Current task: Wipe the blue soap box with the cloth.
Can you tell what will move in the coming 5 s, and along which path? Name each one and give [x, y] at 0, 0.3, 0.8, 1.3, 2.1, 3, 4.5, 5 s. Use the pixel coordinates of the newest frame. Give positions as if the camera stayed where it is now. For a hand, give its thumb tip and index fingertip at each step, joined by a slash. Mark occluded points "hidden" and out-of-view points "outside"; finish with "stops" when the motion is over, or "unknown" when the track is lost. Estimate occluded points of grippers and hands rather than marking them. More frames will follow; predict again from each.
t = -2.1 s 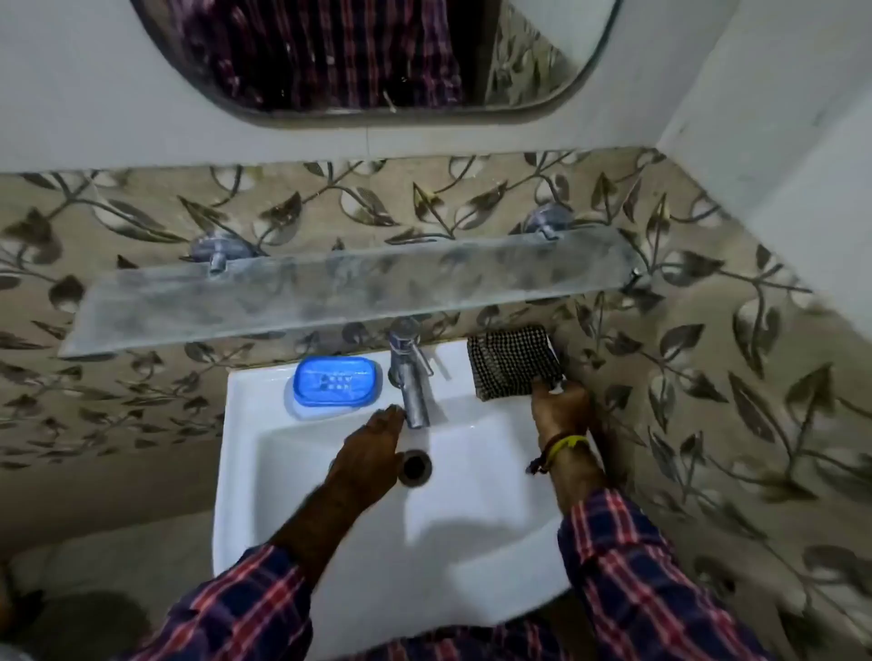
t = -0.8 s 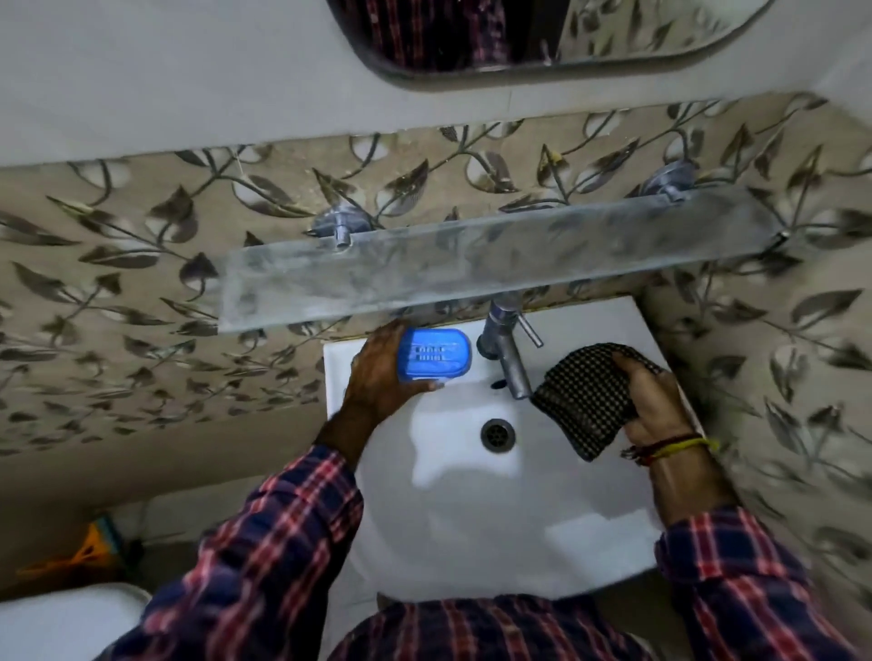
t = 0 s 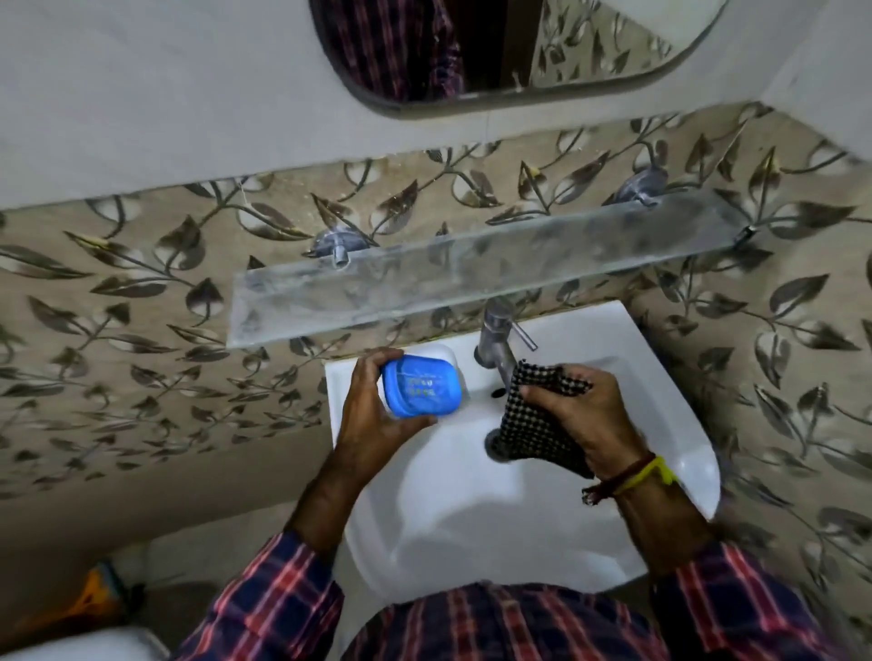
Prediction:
blue plastic soap box: [422, 387] [452, 424] [482, 445] [465, 400] [500, 396] [495, 390] [486, 381] [476, 378]
black and white checkered cloth: [542, 420] [551, 431] [582, 420] [581, 391] [540, 410] [548, 439] [537, 448] [533, 445]
left hand: [437, 422]/[401, 359] [471, 441]/[430, 380] [444, 403]/[479, 389] [427, 356]/[485, 355] [492, 349]/[509, 334] [484, 345]/[507, 329] [468, 328]/[493, 320] [452, 323]/[485, 331]
right hand: [520, 391]/[525, 382] [526, 402]/[530, 393] [564, 404]/[555, 379] [574, 353]/[562, 340] [511, 369]/[496, 358] [512, 403]/[503, 403] [507, 437]/[497, 433] [512, 439]/[494, 424]

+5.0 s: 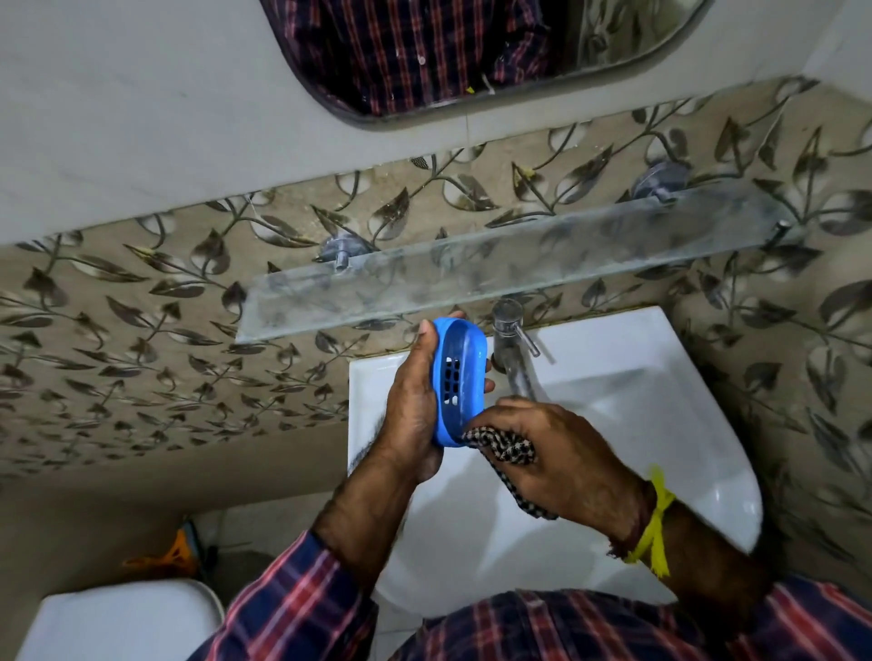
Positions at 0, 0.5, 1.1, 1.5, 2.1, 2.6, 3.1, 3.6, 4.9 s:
blue plastic soap box: [458, 382] [473, 372] [462, 404] [455, 392] [453, 388] [471, 394] [467, 415] [456, 399] [470, 438]
black and white checkered cloth: [504, 452] [517, 435] [517, 459] [498, 456] [491, 462] [525, 451] [517, 456] [500, 453] [471, 451]
left hand: [426, 326]/[471, 336] [427, 331]/[432, 317] [462, 379]/[466, 337] [417, 331]/[471, 313] [421, 314]/[470, 315] [488, 448]/[451, 359] [469, 397]/[470, 348] [401, 343]/[481, 354] [420, 381]/[486, 379]
right hand: [479, 444]/[461, 428] [479, 411]/[486, 408] [476, 412]/[467, 407] [462, 428]/[456, 429] [467, 464]/[456, 443] [478, 420]/[486, 420] [472, 403]/[472, 410] [471, 436]/[467, 433] [474, 459]/[434, 412]

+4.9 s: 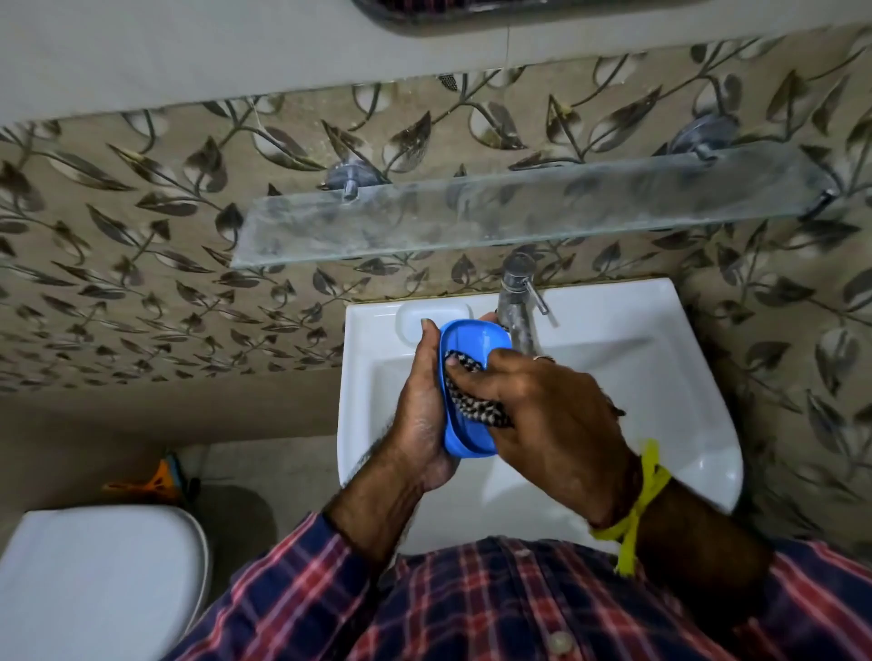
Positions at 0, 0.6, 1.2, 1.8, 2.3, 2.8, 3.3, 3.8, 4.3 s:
blue plastic soap box: [473, 387] [468, 370] [466, 361] [465, 356] [465, 354] [467, 363] [460, 366] [455, 360] [455, 345]
black and white checkered cloth: [477, 398] [479, 396] [493, 406] [488, 390] [485, 362] [477, 365] [466, 357] [471, 357] [483, 356]
left hand: [427, 324]/[495, 329] [422, 309]/[487, 316] [426, 298]/[492, 322] [419, 288]/[495, 313] [424, 287]/[493, 303] [425, 297]/[493, 304] [424, 304]/[494, 312] [417, 296]/[489, 315] [419, 278]/[484, 290]
right hand: [478, 406]/[441, 355] [489, 394]/[440, 355] [506, 406]/[442, 390] [499, 403]/[454, 380] [487, 372]/[477, 341] [492, 381]/[473, 342] [482, 361]/[460, 314] [469, 365]/[451, 335] [476, 360]/[461, 337]

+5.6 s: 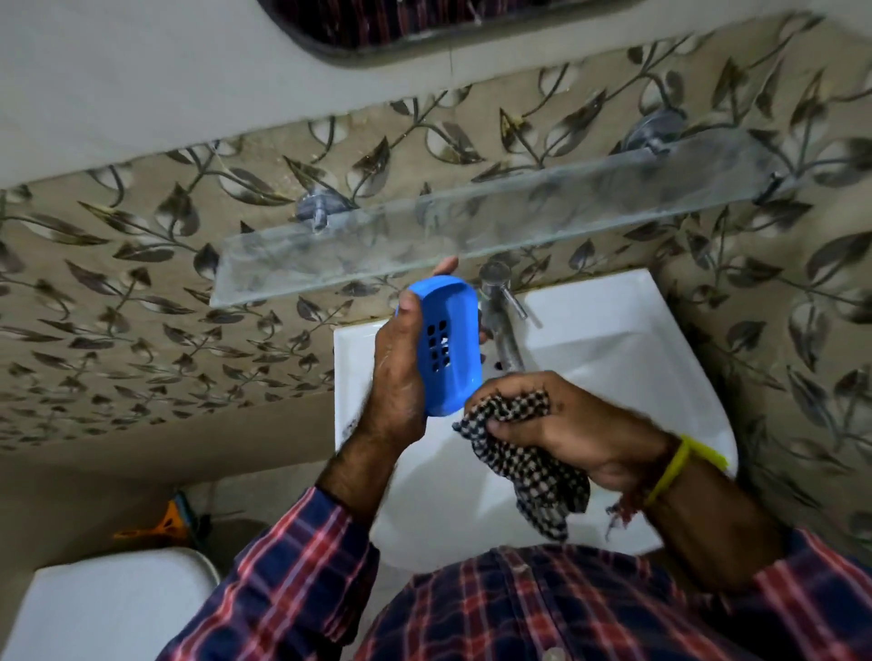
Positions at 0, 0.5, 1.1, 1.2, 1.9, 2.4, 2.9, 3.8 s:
blue plastic soap box: [446, 345] [450, 335] [456, 330] [459, 329] [449, 319] [438, 315] [428, 337] [400, 314]
black and white checkered cloth: [527, 457] [469, 409] [481, 401] [490, 395] [488, 394] [553, 313] [464, 342] [469, 324]
left hand: [438, 288]/[461, 273] [439, 276]/[467, 261] [447, 279]/[470, 260] [446, 283]/[467, 265] [438, 281]/[456, 263] [434, 329]/[440, 257] [416, 343]/[432, 331] [405, 312]/[408, 282]
right hand: [481, 426]/[464, 415] [471, 410]/[434, 382] [470, 405]/[455, 396] [462, 406]/[465, 396] [486, 380]/[453, 372] [541, 315]/[519, 280] [482, 323]/[444, 288] [455, 307]/[454, 253]

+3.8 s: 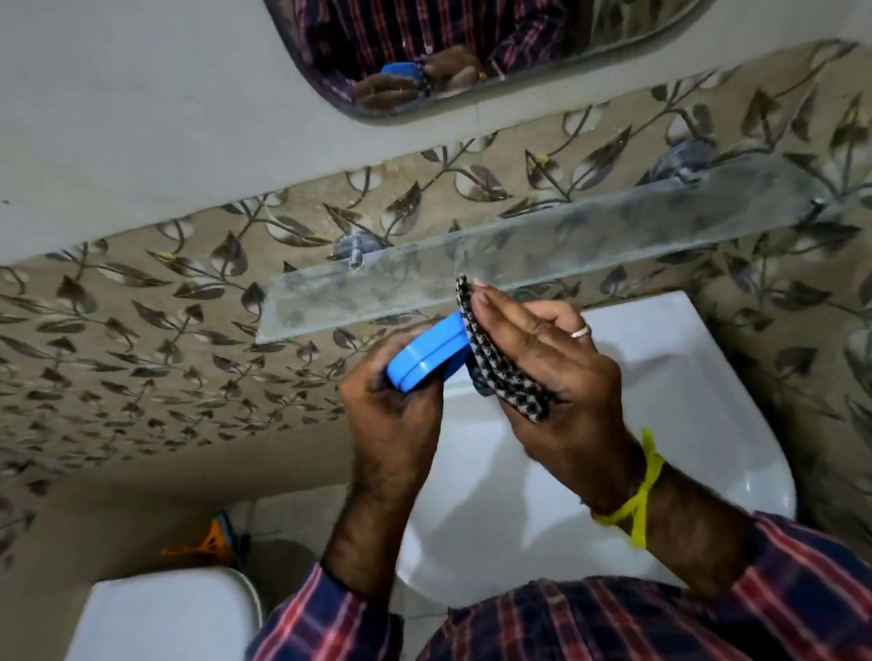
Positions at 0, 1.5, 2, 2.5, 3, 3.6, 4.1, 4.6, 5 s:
blue plastic soap box: [432, 352] [448, 369] [443, 363] [451, 363] [446, 355] [468, 379] [468, 349] [468, 346] [477, 346]
black and white checkered cloth: [499, 363] [497, 368] [484, 392] [485, 361] [497, 367] [494, 356] [515, 349] [515, 343] [532, 333]
left hand: [437, 349]/[439, 321] [440, 378]/[436, 371] [427, 380]/[436, 371] [452, 366]/[457, 355] [431, 366]/[430, 363] [460, 352]/[457, 325] [455, 342]/[455, 324] [449, 343]/[448, 325] [468, 343]/[455, 332]
right hand: [485, 345]/[483, 295] [487, 337]/[477, 313] [476, 363]/[460, 333] [474, 326]/[461, 304] [498, 341]/[476, 305] [495, 327]/[482, 298] [507, 338]/[505, 290] [519, 334]/[501, 292] [533, 311]/[516, 284]

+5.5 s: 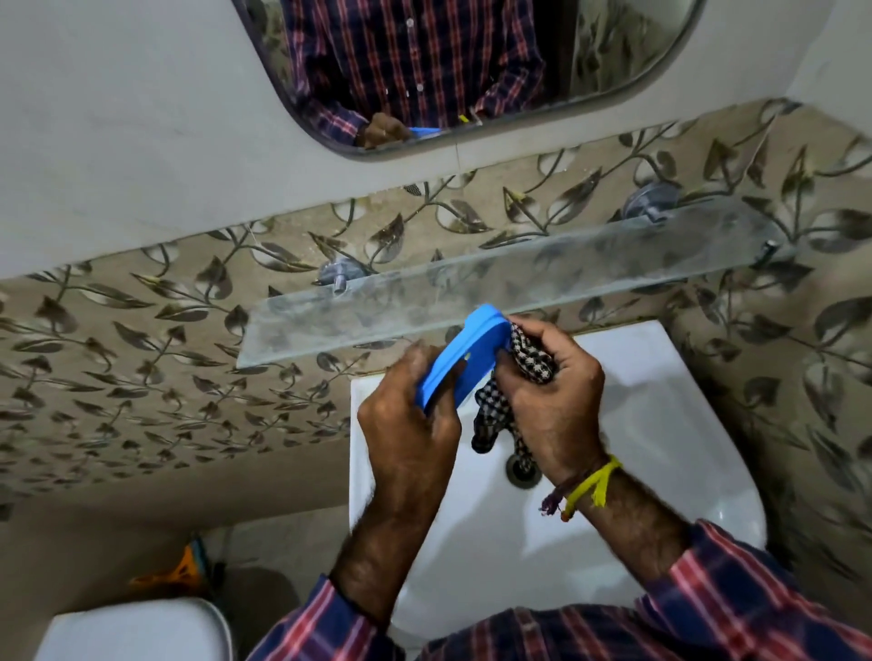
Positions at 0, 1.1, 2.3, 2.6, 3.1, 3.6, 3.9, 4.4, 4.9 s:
blue plastic soap box: [463, 358] [453, 429] [426, 449] [421, 447] [418, 441] [421, 437] [426, 443] [427, 466] [412, 461]
black and white checkered cloth: [515, 379] [490, 401] [432, 484] [431, 507] [432, 523] [452, 479] [449, 466] [442, 435] [451, 437]
left hand: [436, 370]/[437, 360] [412, 403]/[465, 389] [381, 420]/[451, 416] [370, 421]/[451, 420] [371, 412]/[457, 432] [367, 410]/[448, 410] [385, 411]/[443, 405] [399, 425]/[418, 408] [383, 418]/[399, 400]
right hand: [497, 353]/[504, 321] [473, 390]/[461, 352] [436, 478]/[399, 451] [437, 498]/[398, 469] [444, 524]/[397, 492] [469, 477]/[427, 452] [460, 459]/[422, 430] [452, 441]/[425, 406] [453, 440]/[431, 417]

